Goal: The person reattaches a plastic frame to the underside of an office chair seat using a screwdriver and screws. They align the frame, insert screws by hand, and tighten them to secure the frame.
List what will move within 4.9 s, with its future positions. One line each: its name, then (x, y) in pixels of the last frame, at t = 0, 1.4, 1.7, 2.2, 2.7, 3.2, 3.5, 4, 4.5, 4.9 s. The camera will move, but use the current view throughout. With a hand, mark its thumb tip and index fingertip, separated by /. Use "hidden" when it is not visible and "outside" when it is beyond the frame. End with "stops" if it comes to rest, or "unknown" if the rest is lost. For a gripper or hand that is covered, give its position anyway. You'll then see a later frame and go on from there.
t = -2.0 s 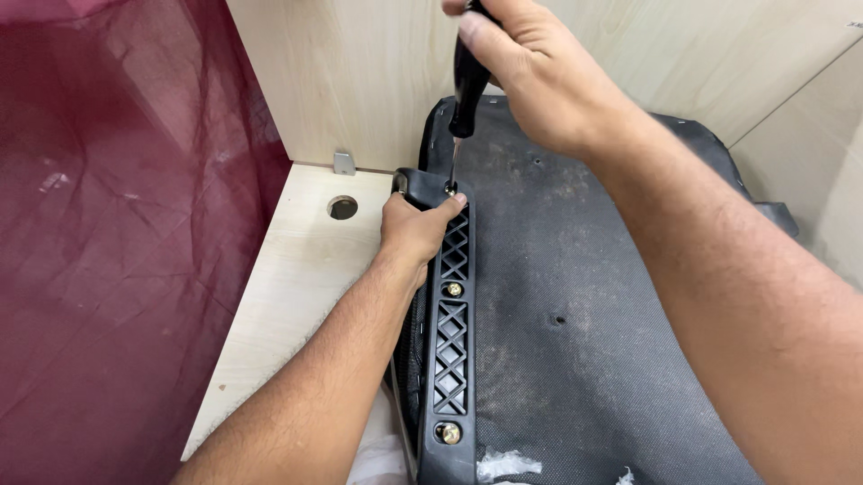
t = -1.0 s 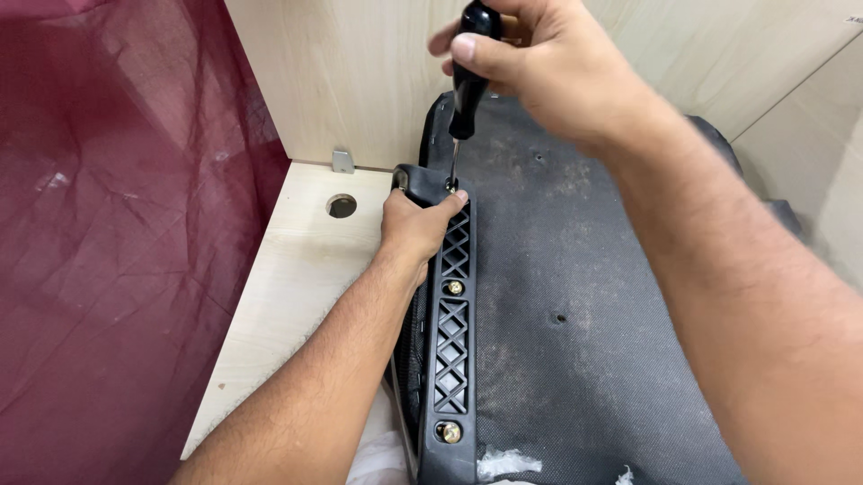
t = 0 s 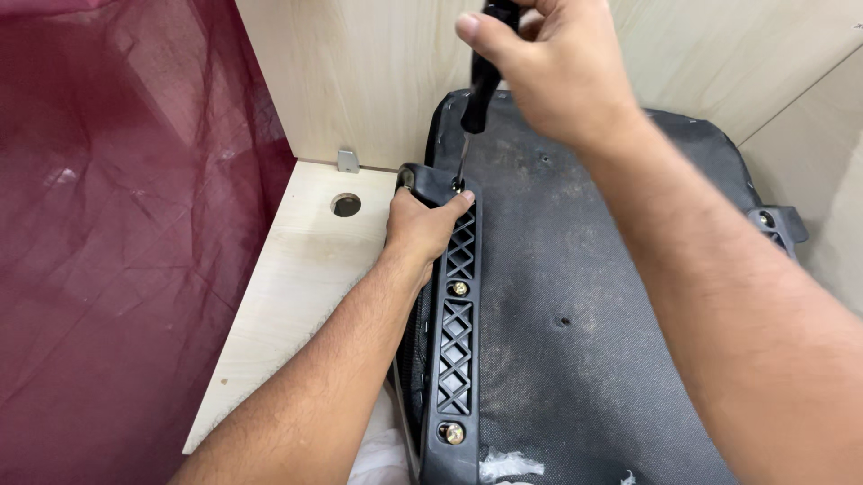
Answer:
black-handled screwdriver: (481, 86) (481, 101) (485, 100) (543, 155) (537, 174) (534, 182) (530, 187) (536, 212) (530, 227) (511, 228)
left hand: (468, 200)/(448, 199) (464, 202)/(448, 205) (463, 200)/(447, 203) (455, 210)/(445, 229) (454, 273)/(437, 261) (458, 276)/(432, 254) (458, 280)/(432, 248) (451, 287)/(428, 243) (456, 295)/(435, 253) (455, 299)/(420, 253)
right hand: (466, 17)/(476, 8) (474, 56)/(489, 26) (478, 56)/(489, 26) (550, 109)/(570, 66) (545, 128)/(571, 78) (533, 148)/(571, 83) (525, 159)/(560, 101) (534, 191)/(572, 150) (538, 186)/(587, 127) (502, 180)/(551, 115)

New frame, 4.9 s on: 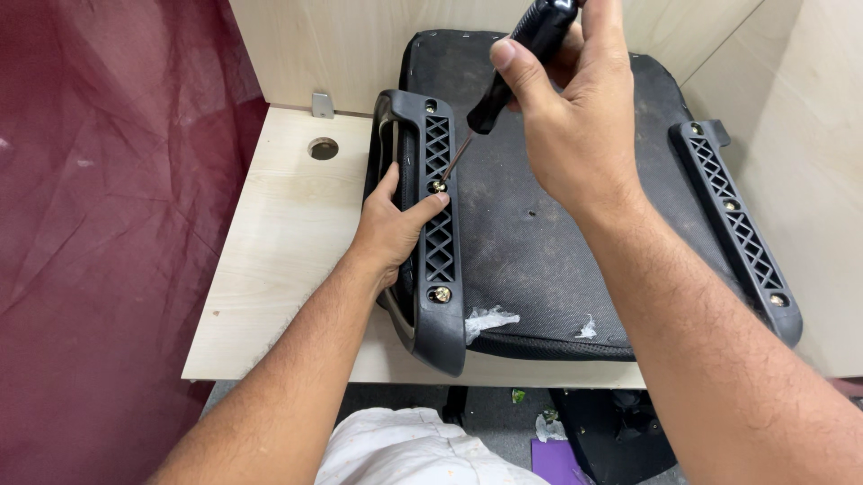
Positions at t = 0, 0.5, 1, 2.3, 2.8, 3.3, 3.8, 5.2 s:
black-handled screwdriver: (502, 92) (472, 81) (446, 65) (488, 74) (466, 62) (498, 70) (457, 73) (476, 67)
right hand: (495, 38)/outside (458, 6)/outside (432, 3)/outside outside outside outside outside/(454, 1) outside

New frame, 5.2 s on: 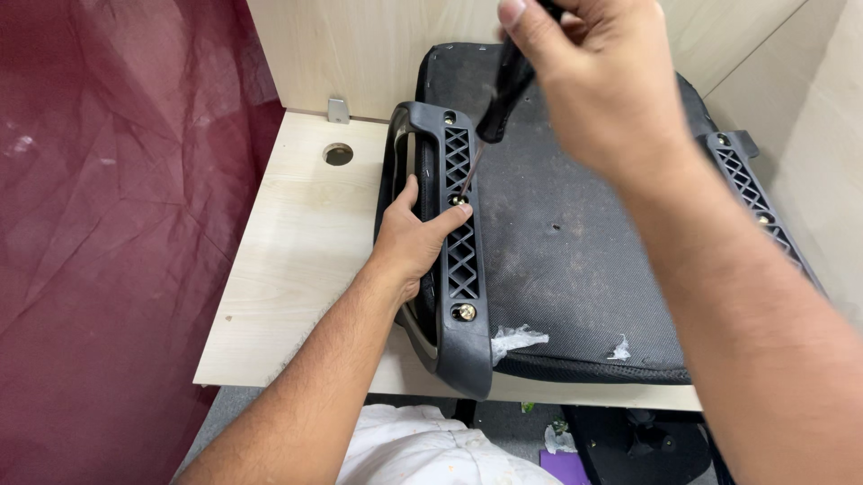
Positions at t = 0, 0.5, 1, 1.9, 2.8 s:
right hand: (513, 14)/(504, 20) (492, 16)/outside (496, 4)/outside outside (519, 5)/outside

